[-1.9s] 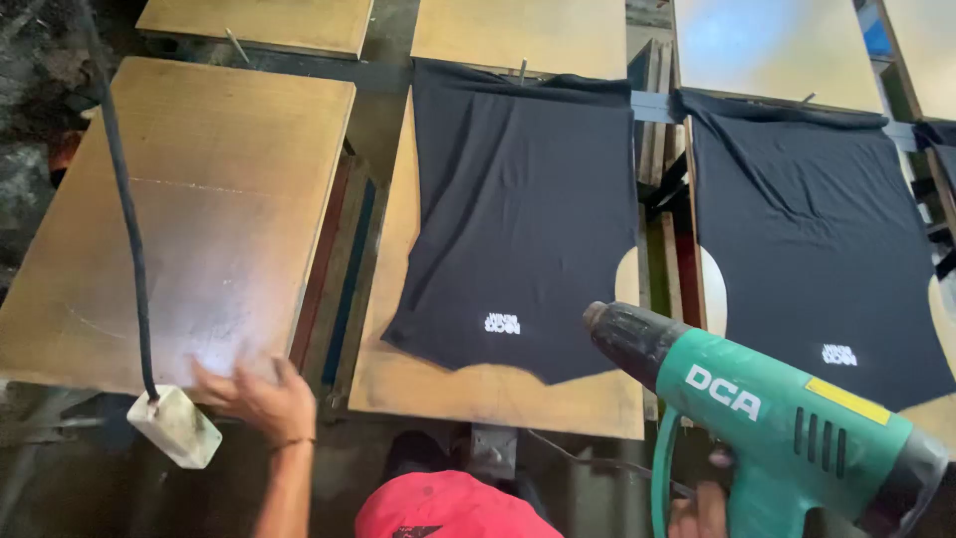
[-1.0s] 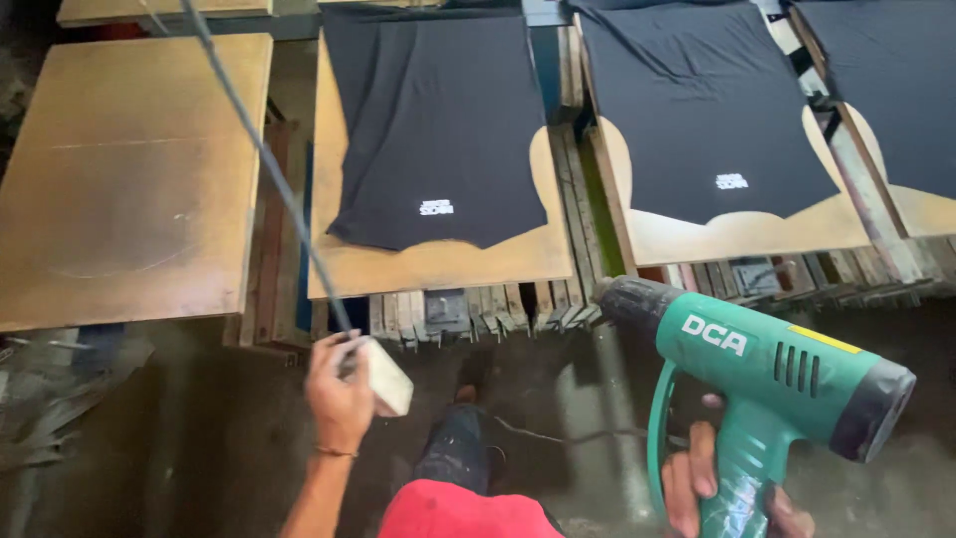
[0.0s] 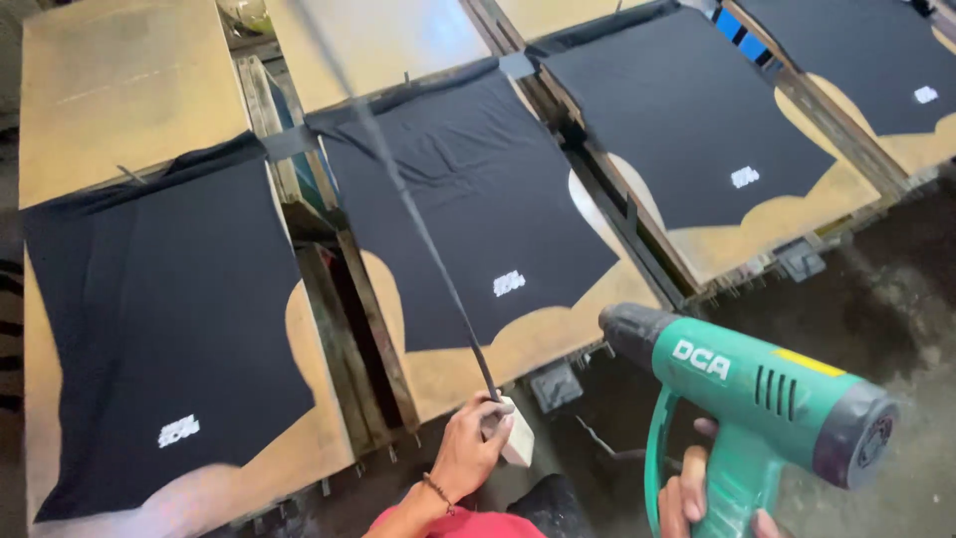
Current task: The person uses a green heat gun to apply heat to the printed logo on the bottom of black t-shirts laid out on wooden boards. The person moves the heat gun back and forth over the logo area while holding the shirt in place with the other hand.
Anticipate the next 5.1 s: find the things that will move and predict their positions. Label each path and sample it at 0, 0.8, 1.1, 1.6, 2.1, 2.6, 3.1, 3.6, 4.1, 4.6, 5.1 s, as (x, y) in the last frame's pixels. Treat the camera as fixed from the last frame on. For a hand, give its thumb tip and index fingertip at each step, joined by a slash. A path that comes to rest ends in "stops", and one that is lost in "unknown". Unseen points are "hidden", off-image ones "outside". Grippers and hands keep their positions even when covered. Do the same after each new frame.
green heat gun: (744, 396) (730, 191) (718, 196) (685, 186) (679, 178) (686, 177) (698, 173) (652, 192) (607, 209) (593, 211) (589, 207)
white power socket on a cable: (509, 430) (514, 407) (503, 407) stops
black t-shirt with white logo: (456, 206) (456, 206) (456, 206) (465, 201) (467, 196) (471, 195) (477, 191) (468, 201) stops
left hand: (511, 419)/(513, 412) (461, 344)/(468, 339) (425, 324)/(413, 316) (404, 324)/(408, 328) (423, 292)/(427, 305) (444, 273)/(447, 298) (454, 247)/(468, 251) (433, 293)/(442, 289) (441, 300)/(432, 296) (469, 303)/(461, 285) (470, 302)/(461, 284)
right hand: (763, 509)/(703, 420) (775, 243)/(705, 230) (769, 257)/(729, 290) (724, 240)/(665, 226) (717, 232)/(661, 218) (727, 238)/(664, 218) (742, 233)/(696, 271) (692, 227)/(636, 228) (630, 234)/(589, 237) (617, 232)/(577, 240) (611, 229)/(573, 237)

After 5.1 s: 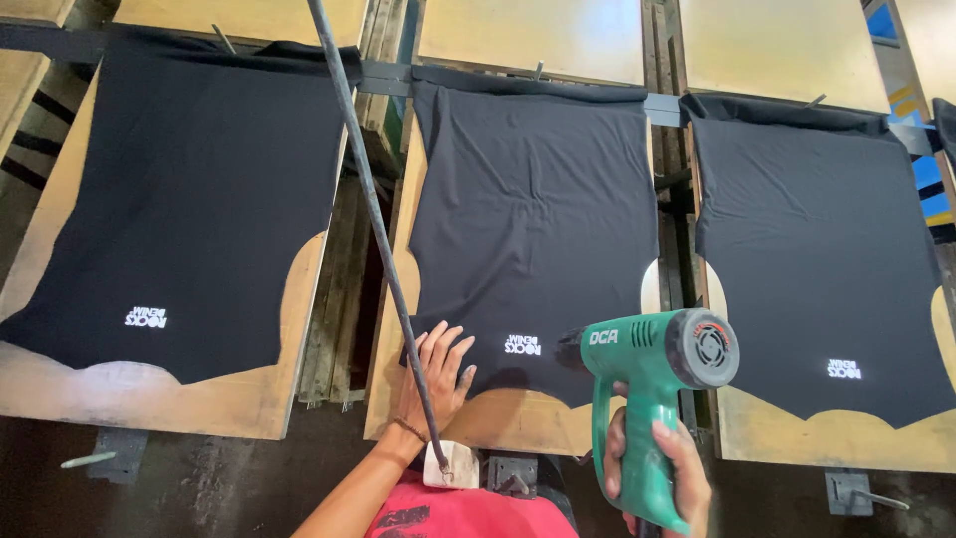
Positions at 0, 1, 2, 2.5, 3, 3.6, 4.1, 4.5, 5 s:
green heat gun: (648, 374) (612, 365) (647, 370) (647, 372) (645, 370) (648, 372) (631, 368) (617, 365) (608, 367)
right hand: (658, 424)/(612, 390) (635, 417)/(580, 383) (667, 421)/(613, 384) (655, 422)/(612, 387) (655, 423)/(607, 385) (658, 425)/(614, 390) (652, 418)/(595, 385) (643, 415)/(587, 386) (632, 420)/(577, 392)

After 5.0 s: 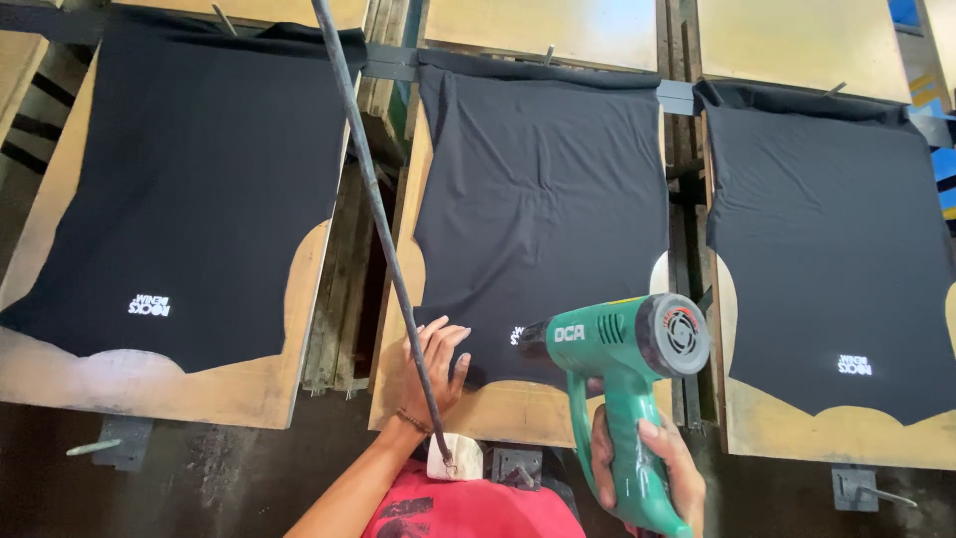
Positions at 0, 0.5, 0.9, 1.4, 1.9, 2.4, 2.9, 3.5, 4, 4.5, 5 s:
green heat gun: (618, 365) (676, 378) (664, 375) (632, 365) (644, 353) (647, 353) (616, 351) (650, 361) (638, 375) (653, 374) outside
white power socket on a cable: (456, 456) (456, 456) (456, 456) (456, 456) (456, 456) (456, 456) (456, 456) (456, 456) (456, 456) (460, 460) outside
left hand: (464, 354)/(468, 333) (463, 354)/(469, 334) (460, 351)/(464, 334) (455, 353)/(459, 334) (461, 359)/(467, 341) (461, 360)/(466, 342) (461, 360)/(465, 342) (459, 361)/(466, 342) (452, 362)/(460, 346) (420, 391)/(454, 403) (515, 511)/outside
right hand: (643, 420)/(585, 389) (704, 432)/(644, 392) (677, 434)/(621, 393) (652, 424)/(596, 385) (653, 404)/(606, 371) (658, 405)/(607, 368) (636, 406)/(583, 372) (649, 419)/(614, 380) (657, 437)/(603, 398) (645, 434)/(626, 393) outside

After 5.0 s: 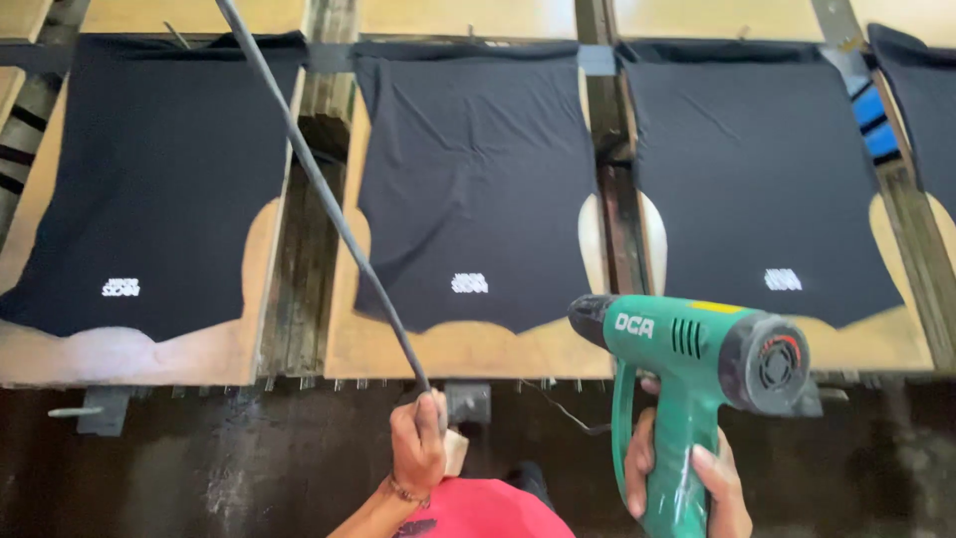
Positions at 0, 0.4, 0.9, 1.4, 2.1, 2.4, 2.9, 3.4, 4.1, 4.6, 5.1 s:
green heat gun: (684, 366) outside outside outside outside outside outside outside outside outside outside
white power socket on a cable: (445, 445) outside outside (955, 451) (871, 415) (813, 387) (786, 380) stops
black t-shirt with white logo: (759, 179) (759, 179) (759, 179) (759, 179) (759, 179) (759, 179) (753, 183) (747, 184) (790, 180) (773, 183) (769, 182)
left hand: (426, 398)/(434, 435) (612, 463)/(621, 516) (853, 457)/(831, 503) outside/(954, 429) (848, 346)/(849, 364) (776, 313)/(790, 325) (726, 300)/(720, 299) (677, 287)/(675, 289) (797, 244)/(806, 244) (744, 251)/(715, 245) (727, 270)/(714, 267)
right hand: (699, 448)/(641, 385) outside outside outside outside outside outside outside outside outside outside

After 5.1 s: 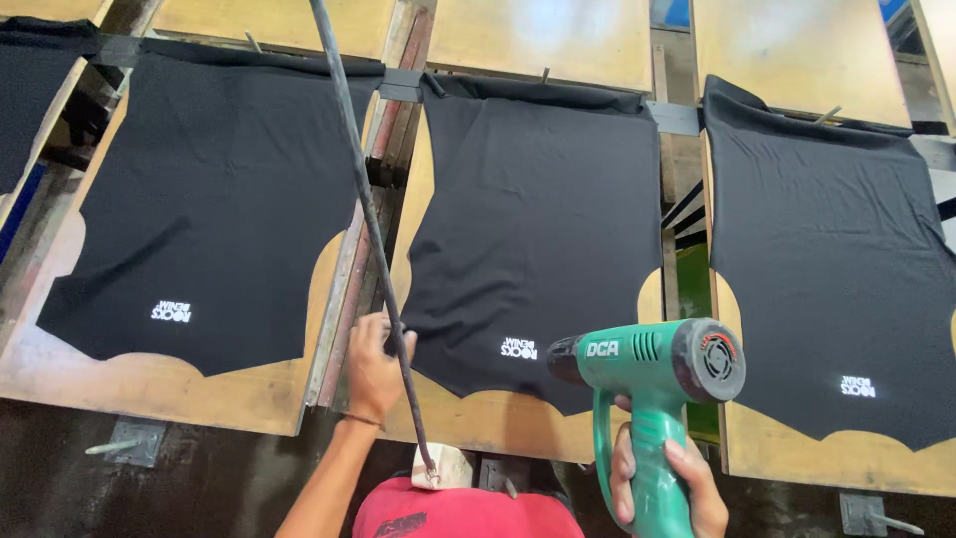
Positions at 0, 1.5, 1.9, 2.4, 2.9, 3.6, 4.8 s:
green heat gun: (648, 386) (601, 356) (635, 362) (649, 371) (623, 364) (646, 370) (633, 368)
left hand: (412, 334)/(399, 329) (463, 370)/(464, 354) (464, 370)/(466, 354) (460, 369)/(464, 356) (458, 371)/(461, 358) stops
right hand: (669, 440)/(615, 396) (606, 412)/(570, 374) (647, 413)/(602, 381) (685, 418)/(619, 391) (646, 413)/(593, 385) (672, 415)/(612, 388) (666, 412)/(603, 391)

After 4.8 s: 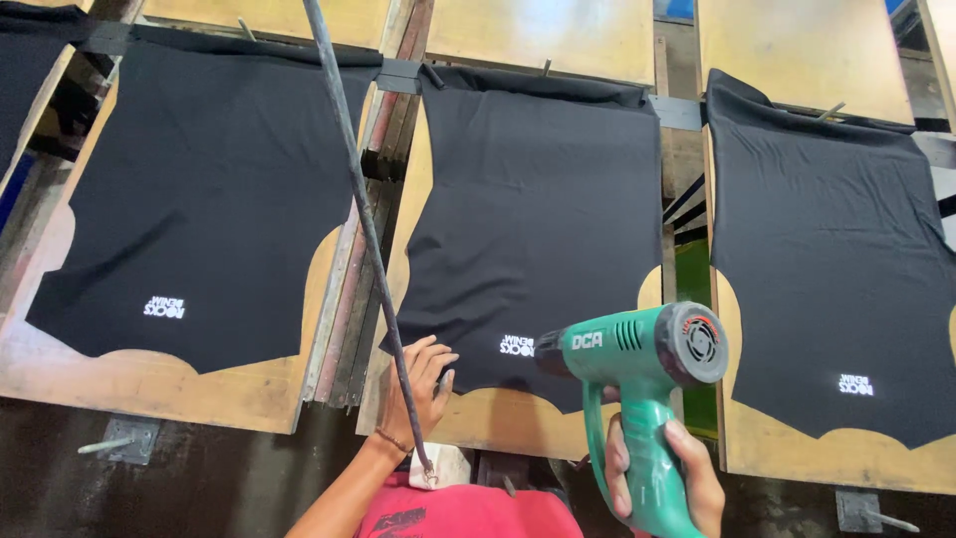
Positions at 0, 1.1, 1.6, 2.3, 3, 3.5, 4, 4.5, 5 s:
green heat gun: (635, 374) (643, 376) (618, 371) (604, 357) (641, 375) (611, 372) (595, 356) (631, 368) (607, 376)
left hand: (449, 370)/(454, 360) (448, 369)/(455, 359) (449, 370)/(454, 359) (449, 371)/(452, 360) (450, 371)/(454, 359) (447, 369)/(452, 359) (437, 369)/(442, 357) (431, 369)/(435, 361) (404, 393)/(433, 396)
right hand: (669, 419)/(604, 396) (658, 425)/(610, 398) (645, 426)/(587, 395) (627, 406)/(577, 374) (671, 420)/(607, 392) (645, 418)/(581, 397) (618, 404)/(568, 375) (641, 418)/(599, 392) (623, 430)/(579, 398)

